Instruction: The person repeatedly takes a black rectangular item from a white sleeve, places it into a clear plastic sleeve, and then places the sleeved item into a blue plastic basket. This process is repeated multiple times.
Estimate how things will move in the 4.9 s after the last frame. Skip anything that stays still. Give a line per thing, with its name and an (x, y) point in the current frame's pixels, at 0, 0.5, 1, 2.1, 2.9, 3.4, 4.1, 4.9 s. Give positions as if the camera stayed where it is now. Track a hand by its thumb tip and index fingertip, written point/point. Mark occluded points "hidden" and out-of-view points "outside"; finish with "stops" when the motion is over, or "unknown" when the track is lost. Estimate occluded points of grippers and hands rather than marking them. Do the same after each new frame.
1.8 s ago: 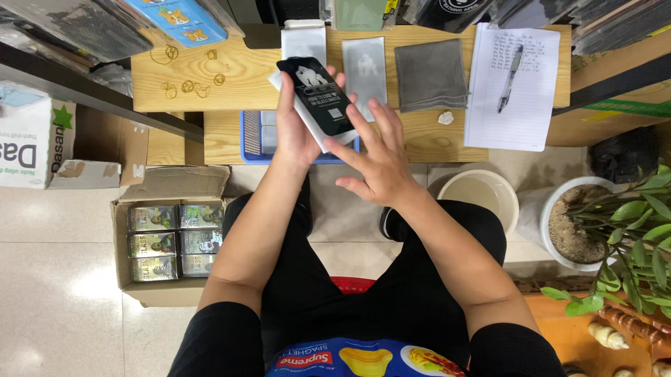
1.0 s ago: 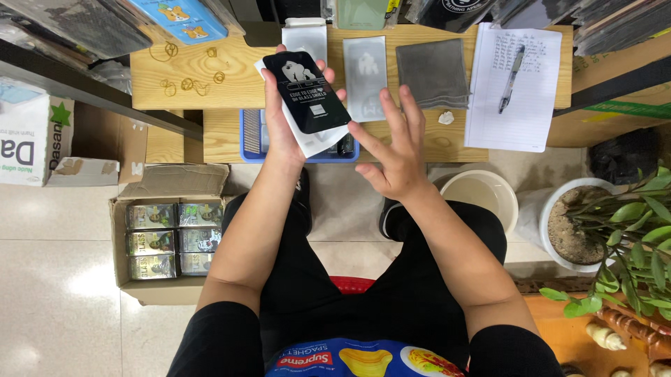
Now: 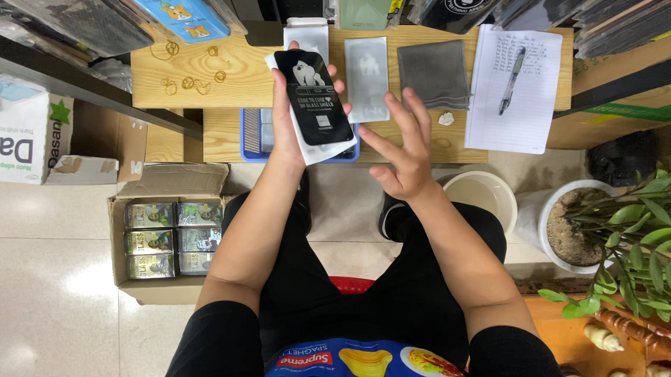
black screen protector with gorilla print: (313, 96) (352, 136) (376, 147) (425, 136) (416, 135) (414, 136) (411, 137) (409, 133)
white translucent sleeve: (302, 128) (338, 130) (368, 131) (341, 121) (349, 125) (350, 125) (358, 128) (362, 138)
left hand: (276, 77)/(295, 53) (352, 111)/(352, 79) (397, 157)/(378, 89) (341, 104)/(336, 92) (352, 108)/(351, 104) (353, 109)/(352, 105) (361, 114)/(360, 107) (364, 125)/(381, 116)
right hand: (377, 178)/(359, 133) (365, 179)/(345, 142) (395, 133)/(398, 90) (470, 110)/(428, 79) (460, 109)/(419, 80) (458, 112)/(417, 82) (455, 106)/(413, 83) (451, 98)/(416, 75)

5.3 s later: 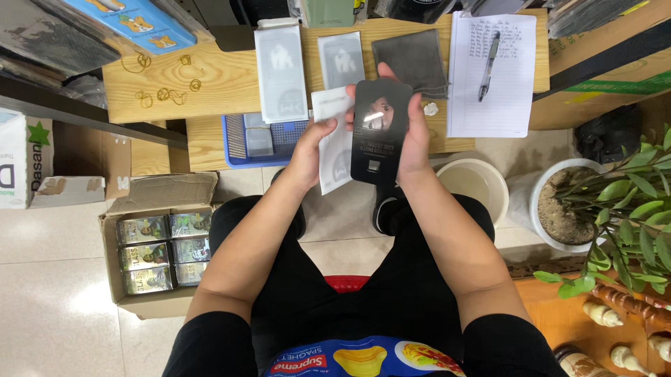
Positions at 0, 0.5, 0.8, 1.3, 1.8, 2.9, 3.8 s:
black screen protector with gorilla print: (381, 132) (356, 134) (346, 127) (339, 127) (293, 99) (351, 145) (374, 155)
white translucent sleeve: (334, 141) (350, 131) (320, 158) (311, 154) (272, 128) (317, 174) (337, 168)
left hand: (337, 128)/(350, 120) (365, 137)/(362, 101) (325, 109)/(362, 113) (316, 115)/(349, 121) (261, 86)/(309, 74) (333, 122)/(370, 133) (354, 131)/(372, 140)
right hand: (418, 99)/(380, 72) (365, 119)/(378, 78) (381, 118)/(387, 75) (340, 158)/(324, 115) (300, 205)/(283, 171) (388, 127)/(367, 88) (416, 123)/(352, 118)

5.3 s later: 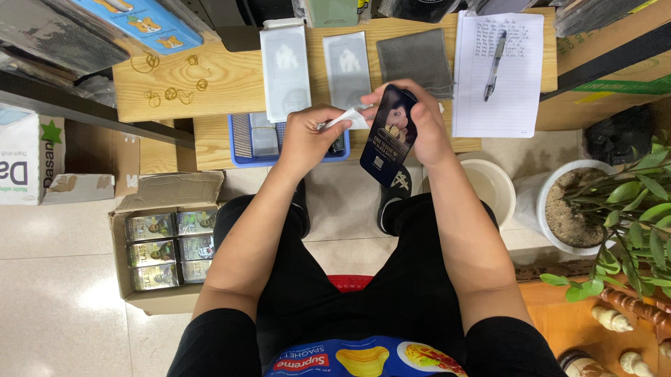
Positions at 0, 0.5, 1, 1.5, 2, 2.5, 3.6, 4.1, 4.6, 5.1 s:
black screen protector with gorilla print: (391, 135) (395, 132) (408, 131) (431, 112) (424, 119) (415, 116) (348, 132) hidden hidden hidden
white translucent sleeve: (349, 119) (351, 134) (345, 152) (350, 157) (353, 162) (372, 175) (343, 144) (350, 141) (328, 122) (345, 98)
left hand: (349, 127)/(352, 123) (347, 136)/(354, 120) (352, 132)/(354, 133) (355, 142)/(352, 144) (363, 149)/(352, 152) (381, 160)/(377, 164) (343, 113)/(342, 113) (360, 128)/(356, 118) (316, 94)/(319, 98) (324, 108)/(327, 123)
right hand: (422, 109)/(379, 96) (429, 103)/(386, 92) (464, 102)/(394, 88) (508, 80)/(428, 61) (493, 84)/(412, 73) (478, 85)/(403, 66) (355, 130)/(353, 103) (364, 120)/(364, 104) (331, 157)/(327, 145) (331, 138)/(330, 154)

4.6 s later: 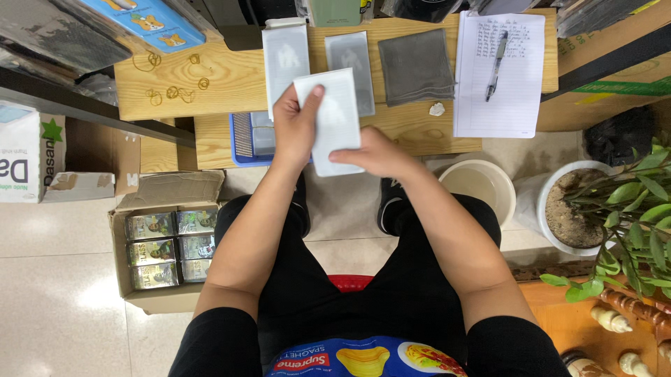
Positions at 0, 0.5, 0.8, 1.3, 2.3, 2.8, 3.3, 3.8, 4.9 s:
white translucent sleeve: (330, 121) (346, 101) (338, 96) (370, 115) (350, 75) stops
white translucent sleeve: (285, 60) (285, 60) (285, 60) (285, 60) (285, 60) (285, 60) (285, 60) (285, 60) (293, 96)
left hand: (318, 94)/(321, 98) (327, 108)/(329, 122) (317, 103)/(321, 122) (354, 122)/(341, 137) (277, 82)/(261, 72) (319, 102)/(281, 73) (322, 96)/(282, 69) (313, 97)/(287, 73) (265, 79)/(311, 69)
right hand: (333, 156)/(329, 144) (333, 137)/(332, 153) (331, 142)/(336, 167) (409, 78)/(405, 105) (363, 111)/(370, 112) (355, 111)/(379, 107) (361, 111)/(374, 118) (361, 114)/(368, 116) (345, 123)/(340, 138)

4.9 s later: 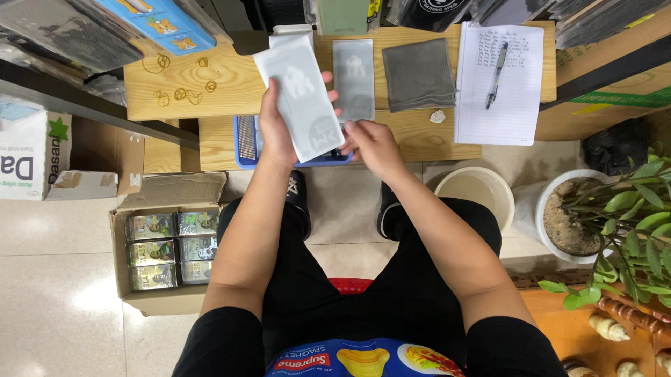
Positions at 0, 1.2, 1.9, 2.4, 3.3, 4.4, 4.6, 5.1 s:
white translucent sleeve: (300, 99) (332, 112) (364, 155) (389, 202) (355, 213) (325, 139) (305, 132) (299, 177)
black screen protector with gorilla print: hidden (330, 56) (382, 91) (445, 122) (387, 183) (351, 157) (334, 149) (318, 140)
left hand: (273, 83)/(317, 74) (298, 94)/(366, 108) (346, 124)/(391, 144) (379, 189)/(421, 199) (365, 169)/(412, 189) (331, 143)/(359, 136) (305, 129)/(346, 133) (285, 127)/(336, 120)
right hand: (348, 128)/(344, 142) (325, 155)/(331, 159) (423, 100)/(376, 112) (514, 102)/(463, 73) (430, 150)/(397, 125) (363, 178)/(350, 131) (338, 215)/(315, 175) (326, 243)/(300, 209)

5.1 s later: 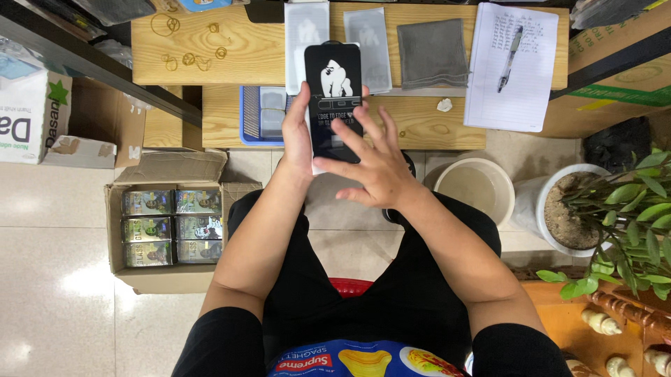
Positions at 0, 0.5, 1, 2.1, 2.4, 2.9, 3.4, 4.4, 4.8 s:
white translucent sleeve: (313, 141) (355, 116) (334, 106) (365, 117) (364, 114) (343, 109) (339, 106) (290, 122) (293, 123)
black screen protector with gorilla print: (335, 103) (380, 141) (362, 121) (379, 145) (377, 143) (371, 131) (368, 127) (307, 93) (311, 96)
left hand: (304, 87)/(355, 83) (365, 124)/(395, 128) (340, 100)/(380, 106) (367, 124)/(396, 131) (366, 122)/(395, 121) (351, 114)/(381, 118) (344, 107)/(386, 121) (271, 78)/(319, 57) (272, 79)/(329, 66)
right hand: (339, 208)/(314, 173) (410, 143)/(388, 98) (370, 189)/(351, 138) (411, 133)/(407, 80) (386, 147)/(383, 93) (407, 129)/(408, 76) (405, 135)/(406, 83) (378, 186)/(349, 147) (377, 189)/(349, 148)

